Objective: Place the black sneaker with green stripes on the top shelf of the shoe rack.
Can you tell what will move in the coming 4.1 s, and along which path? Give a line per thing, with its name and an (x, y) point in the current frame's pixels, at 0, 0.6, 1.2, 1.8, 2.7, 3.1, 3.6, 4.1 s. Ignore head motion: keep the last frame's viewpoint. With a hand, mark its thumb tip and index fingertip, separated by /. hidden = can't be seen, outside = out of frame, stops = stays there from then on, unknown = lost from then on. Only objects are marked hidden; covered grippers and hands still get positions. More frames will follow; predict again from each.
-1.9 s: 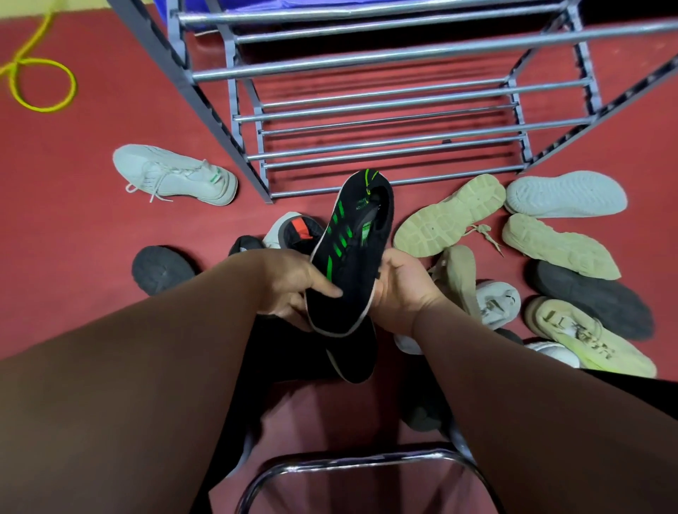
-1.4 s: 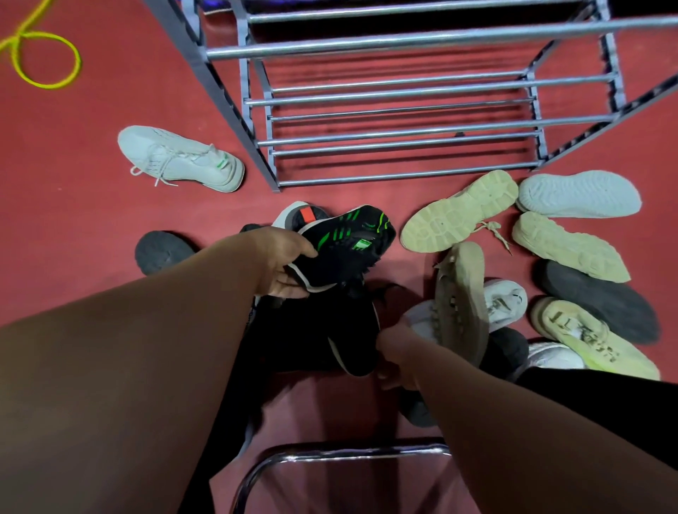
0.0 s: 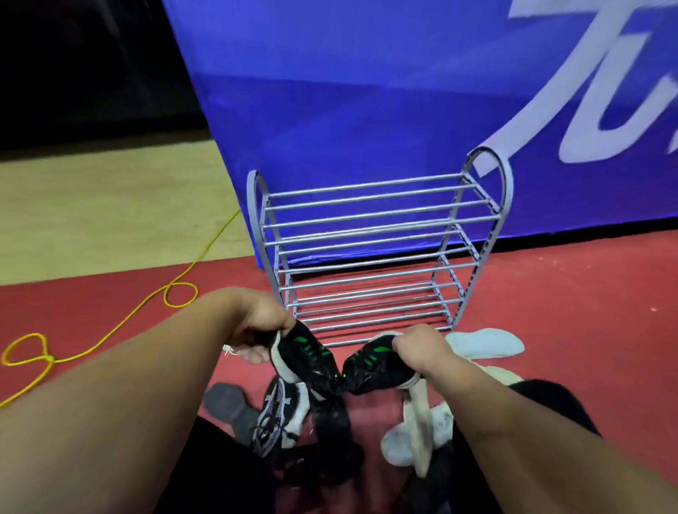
black sneaker with green stripes: (307, 360) (283, 241) (297, 214) (302, 205) (300, 211) stops
black sneaker with green stripes: (379, 364) (407, 219) (361, 198) (344, 198) (338, 203) (337, 203) (337, 206) (343, 208)
left hand: (284, 338)/(282, 350) (242, 220)/(246, 229) (298, 240)/(300, 232) (306, 233)/(306, 227) (320, 242)/(294, 235) (312, 238)/(289, 232) (313, 242)/(276, 227) (315, 246)/(310, 239)
right hand: (399, 342)/(398, 348) (451, 186)/(454, 186) (384, 209)/(378, 206) (358, 223)/(351, 218) (335, 239)/(352, 224) (333, 235)/(353, 219) (332, 234)/(352, 220) (408, 252)/(409, 261)

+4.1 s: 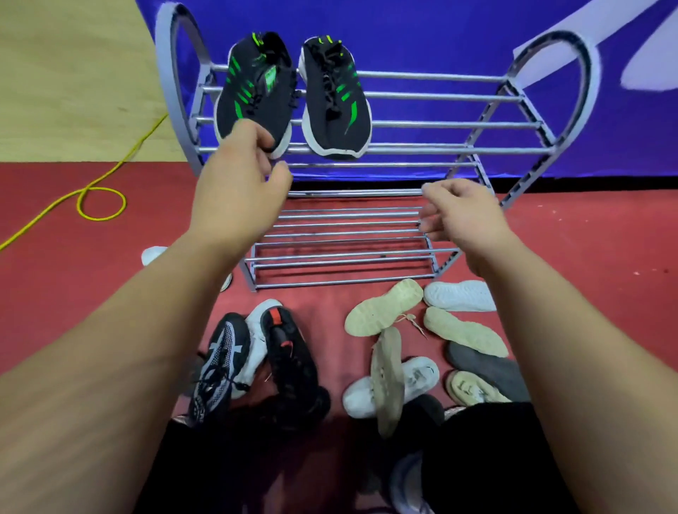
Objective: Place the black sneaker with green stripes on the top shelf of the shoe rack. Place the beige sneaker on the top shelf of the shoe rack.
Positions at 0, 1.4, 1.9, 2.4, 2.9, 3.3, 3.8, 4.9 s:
beige sneaker with lime stripe: (388, 379) (389, 355) (374, 333) (365, 327) (356, 320) (340, 338) (316, 335) (325, 338)
beige sneaker with lime stripe: (476, 390) (476, 390) (476, 390) (499, 384) (435, 351) (378, 358) (372, 351) (425, 361)
left hand: (280, 164)/(273, 150) (386, 352)/(373, 362) (367, 358)/(370, 348) (360, 342)/(355, 342) (350, 331)/(348, 331) (332, 348)/(332, 349) (302, 355)/(301, 352) (306, 316)/(307, 317)
right hand: (426, 190)/(423, 203) (395, 374)/(393, 363) (445, 366)/(444, 381) (450, 380)/(447, 379) (438, 333)/(438, 336) (392, 381)/(391, 388) (353, 377)/(353, 376) (423, 342)/(410, 343)

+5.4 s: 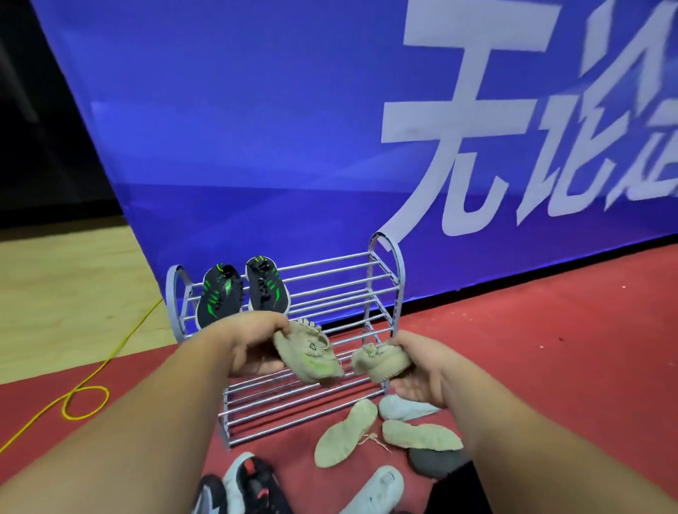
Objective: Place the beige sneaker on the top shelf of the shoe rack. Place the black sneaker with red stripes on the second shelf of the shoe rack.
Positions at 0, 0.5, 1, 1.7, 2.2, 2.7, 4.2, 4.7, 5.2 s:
beige sneaker with lime stripe: (308, 352) (318, 274) stops
beige sneaker with lime stripe: (381, 360) (390, 279) (364, 256) (355, 272) (361, 271) stops
left hand: (290, 337)/(293, 338) (320, 293)/(318, 288) (339, 300)/(343, 307) (329, 300)/(333, 307) (323, 300)/(324, 311) (289, 341)/(287, 349) outside outside outside
right hand: (386, 344)/(384, 357) (402, 275)/(394, 282) (373, 261)/(368, 264) (368, 286)/(375, 286) (375, 288)/(384, 283) (378, 310)/(382, 313) outside outside (289, 503)/(289, 506)

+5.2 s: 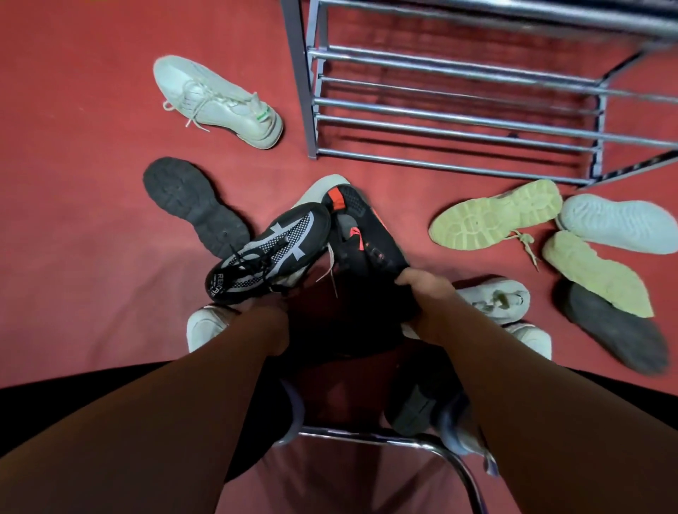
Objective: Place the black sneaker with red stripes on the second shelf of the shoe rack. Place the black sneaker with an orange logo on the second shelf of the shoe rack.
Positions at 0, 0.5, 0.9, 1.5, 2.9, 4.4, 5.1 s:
black sneaker with red stripes: (368, 249) (439, 257) (622, 260) outside outside outside outside
black sneaker with red stripes: (334, 331) (314, 334) (317, 263) outside outside outside outside
left hand: (277, 335)/(277, 313) (293, 346)/(277, 337) (304, 298)/(262, 302) (431, 36)/(434, 57) outside/(374, 20) (483, 119)/(456, 138) (481, 299)/(465, 298)
right hand: (392, 285)/(388, 285) (485, 271)/(467, 263) outside unknown

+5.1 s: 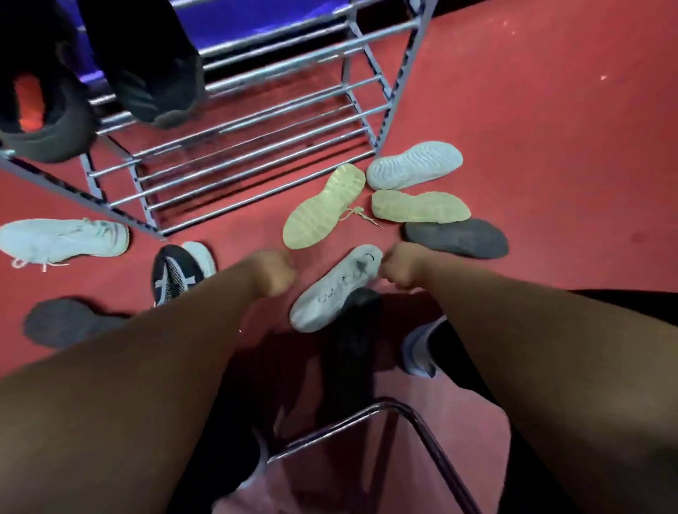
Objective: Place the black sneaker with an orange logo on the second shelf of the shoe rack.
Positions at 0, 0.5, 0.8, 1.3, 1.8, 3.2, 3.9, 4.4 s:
black sneaker with orange logo: (352, 350) (348, 337) (345, 309) (343, 250) (337, 247) (322, 244) (319, 235) (305, 176)
black sneaker with orange logo: (457, 237) (457, 237) (457, 237) (457, 237) (447, 225) (385, 249) (389, 249) (458, 169)
left hand: (297, 274)/(294, 280) (315, 285)/(312, 291) (340, 288)/(330, 296) (323, 275)/(319, 268) (326, 263)/(323, 258) (305, 259)/(300, 259) (305, 258)/(309, 251) (274, 192)/(280, 196)
right hand: (382, 268)/(380, 272) (356, 308)/(362, 299) (354, 274)/(361, 279) (401, 223)/(396, 235) (422, 238)/(423, 231) (369, 277)/(369, 280) (361, 260)/(362, 263) (475, 148)/(468, 166)

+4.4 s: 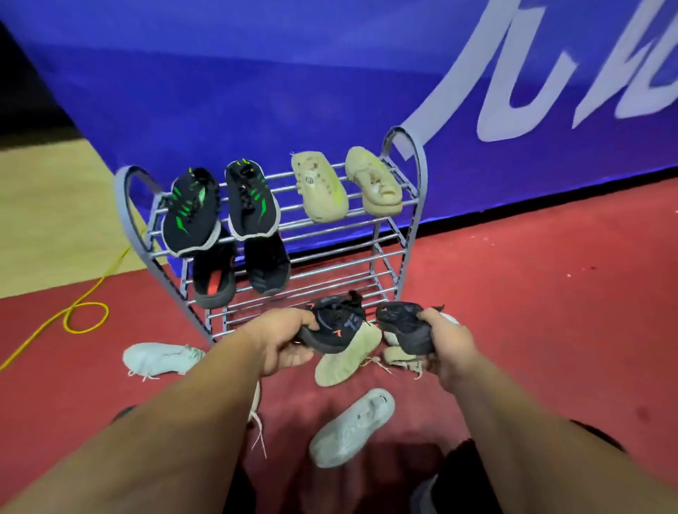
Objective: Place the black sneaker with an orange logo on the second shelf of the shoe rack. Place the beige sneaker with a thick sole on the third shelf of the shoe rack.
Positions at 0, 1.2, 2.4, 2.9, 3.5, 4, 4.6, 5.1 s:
black sneaker with orange logo: (333, 323) (330, 265) (330, 253) (330, 252) (326, 260) stops
black sneaker with orange logo: (406, 325) (385, 244) (373, 238) (383, 238) (390, 255) stops
beige thick-soled sneaker: (405, 358) (405, 358) (405, 358) (405, 358) (405, 358) (418, 344) (389, 338) (402, 344)
left hand: (317, 329)/(320, 332) (337, 282)/(342, 290) (345, 269)/(351, 276) (346, 266)/(350, 275) (327, 338)/(332, 341) (324, 360)/(325, 360) (330, 352)/(334, 360) (335, 357)/(340, 359)
right hand: (417, 316)/(416, 325) (386, 254)/(390, 256) (377, 249)/(369, 261) (384, 252)/(377, 264) (414, 321)/(413, 329) (397, 361)/(399, 338) (390, 332)/(386, 332) (404, 330)/(415, 340)

